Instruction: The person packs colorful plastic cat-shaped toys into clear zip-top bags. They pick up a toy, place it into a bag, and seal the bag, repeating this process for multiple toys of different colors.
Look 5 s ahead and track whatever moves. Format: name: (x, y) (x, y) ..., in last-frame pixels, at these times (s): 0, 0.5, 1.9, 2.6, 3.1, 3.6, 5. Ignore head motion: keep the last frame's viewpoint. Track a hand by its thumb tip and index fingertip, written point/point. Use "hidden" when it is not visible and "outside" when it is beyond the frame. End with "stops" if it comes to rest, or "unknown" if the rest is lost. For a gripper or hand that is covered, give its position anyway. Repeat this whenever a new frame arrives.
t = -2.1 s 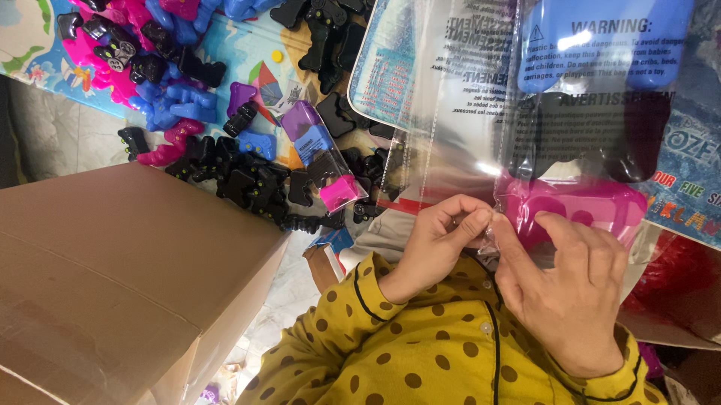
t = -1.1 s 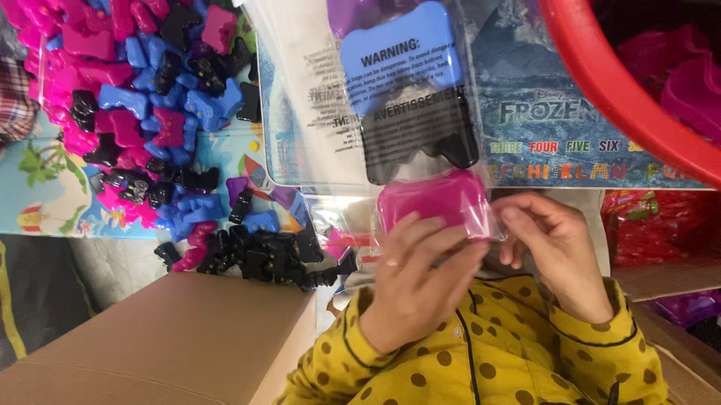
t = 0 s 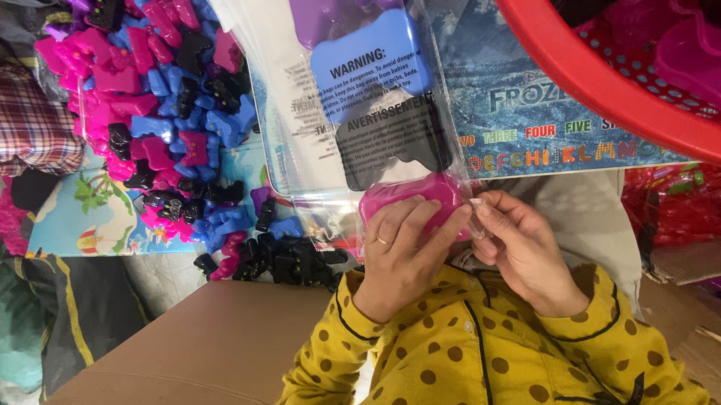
clear bag filled with four colored toys: (385, 116) (381, 113) (372, 121) (355, 123) (406, 127) (420, 119) (456, 119)
left hand: (445, 237)/(464, 208) (432, 232)/(455, 211) (425, 241)/(449, 219) (397, 248)/(381, 247) (437, 266)/(378, 258) (437, 261)/(394, 249) (507, 255)/(487, 257)
right hand: (487, 207)/(475, 211) (479, 201)/(461, 202) (461, 205)/(451, 210) (426, 234)/(420, 227) (413, 260)/(401, 261) (408, 245)/(412, 239) (523, 305)/(547, 299)

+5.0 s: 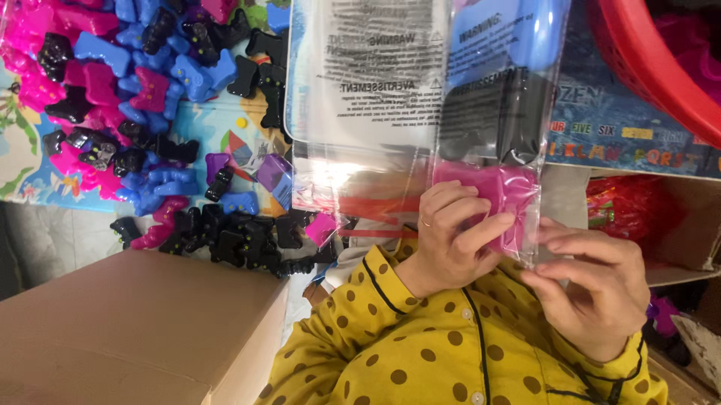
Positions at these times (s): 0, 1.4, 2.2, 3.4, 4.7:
clear bag filled with four colored toys: (496, 96) (488, 76) (481, 69) (484, 60) (384, 94)
left hand: (506, 230)/(508, 218) (409, 211)/(410, 207) (406, 207)/(407, 207) (415, 176)/(417, 180) (357, 242)/(344, 213)
right hand: (520, 271)/(546, 263) (545, 220)/(540, 211) (538, 219)/(526, 212) (531, 184)/(525, 185) (489, 231)/(495, 187)

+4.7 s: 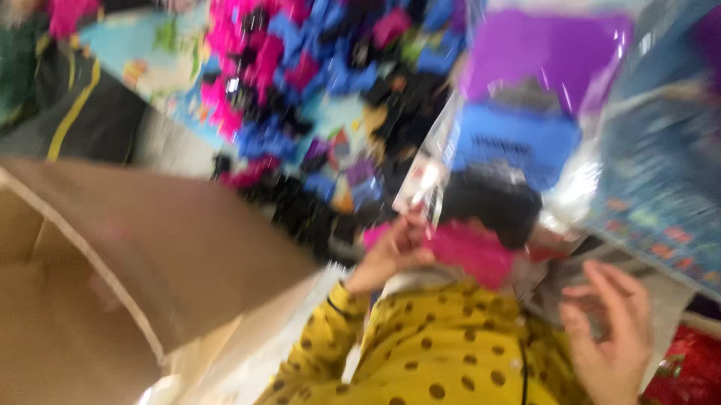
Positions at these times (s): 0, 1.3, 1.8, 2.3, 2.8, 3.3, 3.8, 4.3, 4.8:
clear bag filled with four colored toys: (513, 146) (370, 208) (365, 202) stops
stack of empty clear bags with red strips: (439, 158) (439, 158) (439, 158) (540, 114) (587, 108) (646, 115) (644, 117) (655, 122) (662, 126)
left hand: (428, 257)/(426, 227) (377, 244)/(375, 240) (405, 222)/(404, 210) (493, 218)/(492, 171) (520, 203)/(513, 155) (556, 218)/(559, 169) (546, 220)/(552, 173) (575, 216)/(580, 166) (554, 292)/(586, 264)
right hand: (564, 301)/(588, 263) (400, 295)/(389, 274) (463, 253)/(458, 235) (518, 230)/(542, 193) (544, 238)/(580, 202) outside outside (694, 303)/(710, 292) (647, 276)/(656, 261)

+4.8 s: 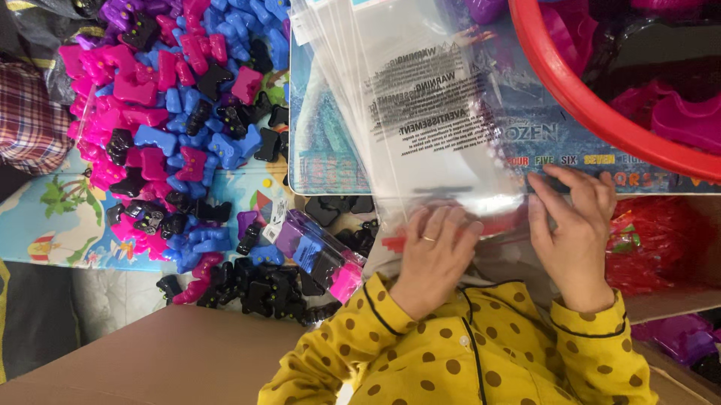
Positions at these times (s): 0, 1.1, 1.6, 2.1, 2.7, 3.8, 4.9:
stack of empty clear bags with red strips: (426, 101) (422, 98) (417, 98) (408, 96) (388, 91) (376, 103) (407, 113)
left hand: (474, 255)/(478, 221) (470, 241)/(473, 196) (459, 222)/(451, 193) (447, 245)/(438, 193) (412, 207)/(404, 175) (382, 238)/(386, 212) (398, 233)/(391, 214)
right hand: (534, 199)/(532, 183) (517, 221)/(511, 185) (539, 223)/(564, 197) (474, 226)/(468, 219) (467, 174)/(461, 142) (460, 27)/outside (461, 140)/(441, 132)

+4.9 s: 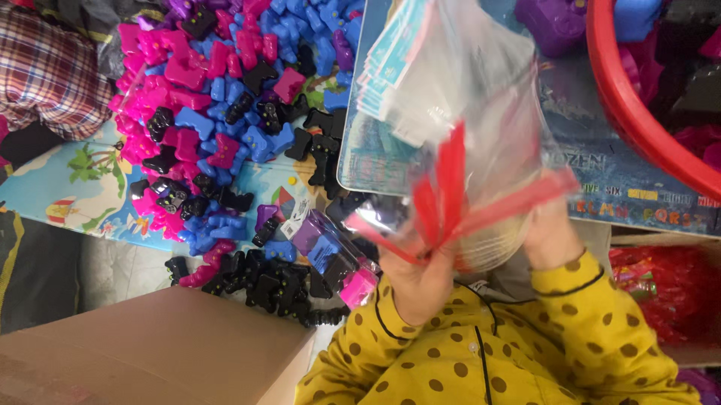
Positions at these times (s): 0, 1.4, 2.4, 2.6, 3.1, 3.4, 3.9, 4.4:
stack of empty clear bags with red strips: (467, 124) (467, 126) (472, 114) (475, 101) stops
left hand: (448, 233)/(444, 214) (457, 181)/(450, 138) (455, 166)/(471, 134) (476, 195)/(476, 156) (483, 229)/(486, 187) (483, 204)/(480, 191) (484, 190)/(483, 184) (498, 204)/(487, 174)
right hand: (505, 161)/(485, 151) (462, 186)/(472, 139) (477, 175)/(480, 134) (497, 147)/(491, 108) (527, 188)/(516, 155) (530, 180)/(521, 155) (521, 190)/(527, 166) (529, 203)/(532, 197)

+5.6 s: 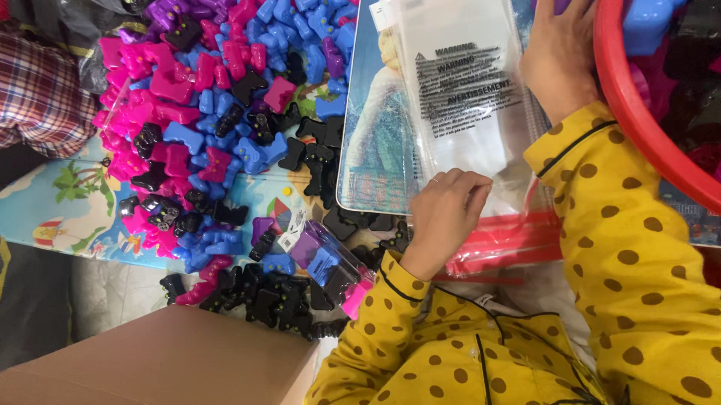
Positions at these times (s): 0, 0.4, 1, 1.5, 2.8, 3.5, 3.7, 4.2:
stack of empty clear bags with red strips: (467, 113) (469, 123) (468, 106) (470, 110) (476, 111) (471, 110) (474, 107) (482, 108)
purple plastic toy: hidden (491, 76) (538, 228) (538, 229) (536, 225) (542, 227) (544, 227) (551, 213)
left hand: (486, 188)/(486, 185) (489, 196)/(487, 189) (481, 191)/(484, 186) (492, 196)/(505, 186) (496, 206)/(493, 191) (486, 205)/(496, 185) (496, 193)/(496, 185) (507, 206)/(509, 196)

